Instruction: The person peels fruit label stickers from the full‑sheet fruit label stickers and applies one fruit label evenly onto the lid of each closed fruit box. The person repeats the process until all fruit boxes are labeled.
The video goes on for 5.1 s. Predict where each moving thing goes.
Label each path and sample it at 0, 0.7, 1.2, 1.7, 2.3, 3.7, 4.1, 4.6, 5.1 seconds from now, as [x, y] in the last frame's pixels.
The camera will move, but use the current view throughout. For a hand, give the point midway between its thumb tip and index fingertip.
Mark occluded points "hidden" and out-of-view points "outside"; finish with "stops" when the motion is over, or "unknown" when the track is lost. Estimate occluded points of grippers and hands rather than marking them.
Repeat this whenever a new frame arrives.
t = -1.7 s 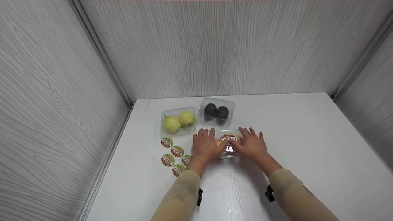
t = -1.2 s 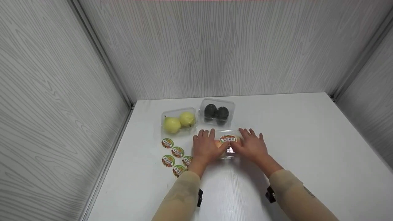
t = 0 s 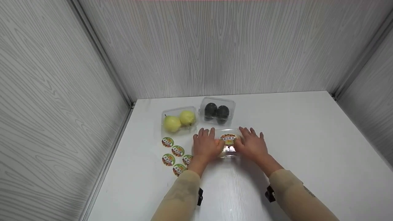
clear plastic box of peaches: [229, 144] [229, 143] [229, 143] [229, 143] [229, 143] [229, 144] [233, 142] [243, 140] [253, 138]
left hand: [215, 130] [217, 130] [217, 132] [217, 132] [215, 130] [216, 143] [221, 142] [231, 139] [241, 136]
right hand: [236, 130] [233, 129] [233, 129] [234, 129] [237, 128] [237, 141] [243, 141] [253, 139] [262, 136]

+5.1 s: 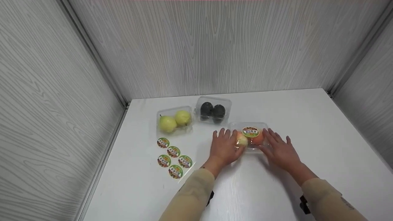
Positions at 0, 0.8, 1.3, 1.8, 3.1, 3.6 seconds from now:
clear plastic box of peaches: [249, 137] [262, 129] [270, 123] [274, 118] [278, 109] [278, 109]
left hand: [237, 135] [251, 128] [258, 121] [263, 115] [269, 107] [258, 106]

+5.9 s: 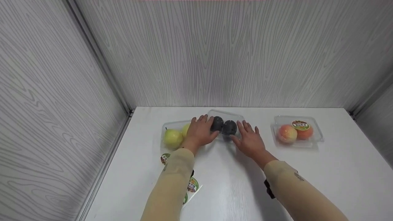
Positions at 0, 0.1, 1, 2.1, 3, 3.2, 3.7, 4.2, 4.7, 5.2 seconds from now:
clear plastic box of dark avocados: [223, 126] [224, 125] [226, 127] [235, 143] [237, 150] [237, 152] [238, 156] [240, 159] stops
left hand: [213, 121] [213, 121] [214, 123] [223, 139] [225, 148] [226, 150] [227, 154] [228, 157] stops
right hand: [232, 126] [232, 126] [235, 128] [247, 141] [250, 149] [250, 150] [252, 155] unknown

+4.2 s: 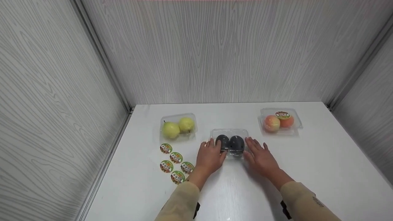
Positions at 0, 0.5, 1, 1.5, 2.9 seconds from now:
left hand: [220, 143] [220, 144] [220, 145] [220, 145] [162, 140]

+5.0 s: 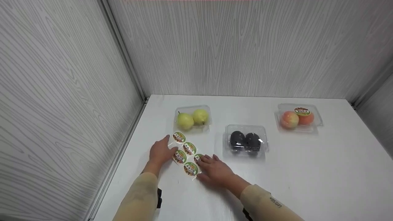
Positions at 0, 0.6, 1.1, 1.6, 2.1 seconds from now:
sheet of round fruit label stickers: [186, 153] [186, 153] [186, 153] [188, 152] [196, 142]
left hand: [170, 138] [169, 132] [171, 132] [177, 131] [188, 121]
right hand: [195, 164] [195, 164] [195, 164] [195, 164] [200, 139]

